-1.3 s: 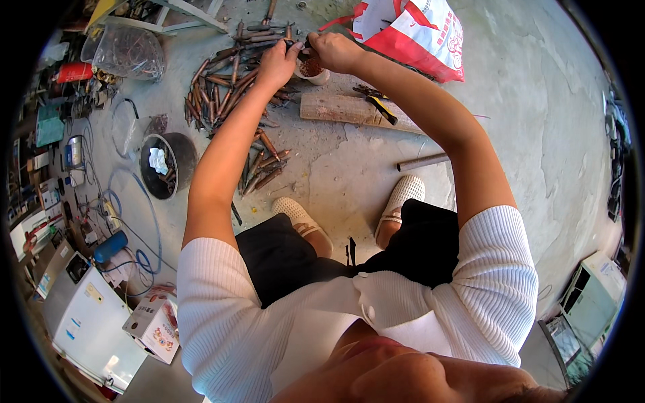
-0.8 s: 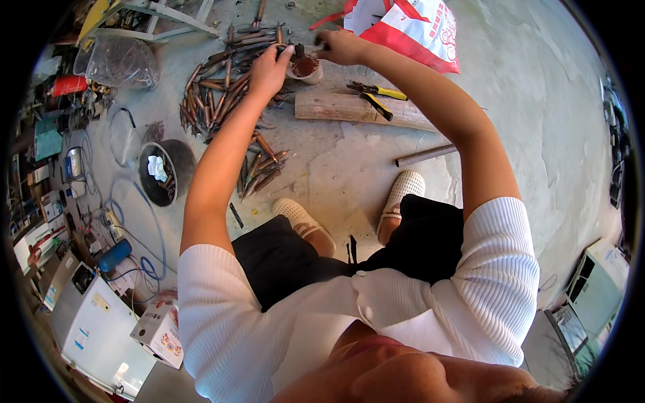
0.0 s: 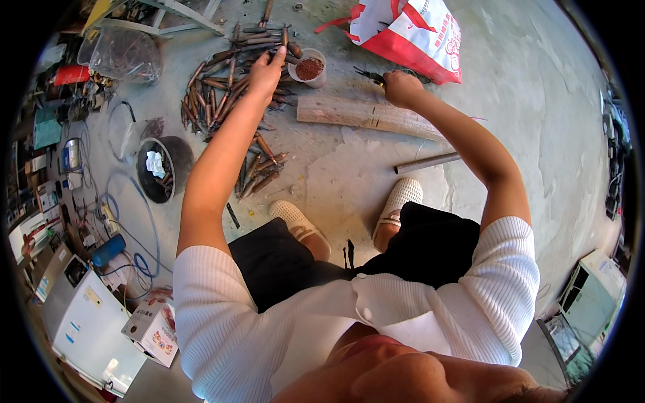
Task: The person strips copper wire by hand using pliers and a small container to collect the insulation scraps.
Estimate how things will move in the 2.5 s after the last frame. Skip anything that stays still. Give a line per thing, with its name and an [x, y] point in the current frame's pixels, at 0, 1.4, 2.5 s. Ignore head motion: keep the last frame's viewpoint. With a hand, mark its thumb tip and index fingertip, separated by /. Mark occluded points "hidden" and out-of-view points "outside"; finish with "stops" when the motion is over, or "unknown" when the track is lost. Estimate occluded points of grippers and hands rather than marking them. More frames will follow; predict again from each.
yellow and black pliers: [383, 81] [340, 74] [336, 65]
left hand: [284, 47]/[284, 56] [283, 58]/[276, 60] [297, 55]/[288, 54]
right hand: [384, 89]/[386, 84] [322, 78]/[334, 85] [324, 76]/[330, 82]

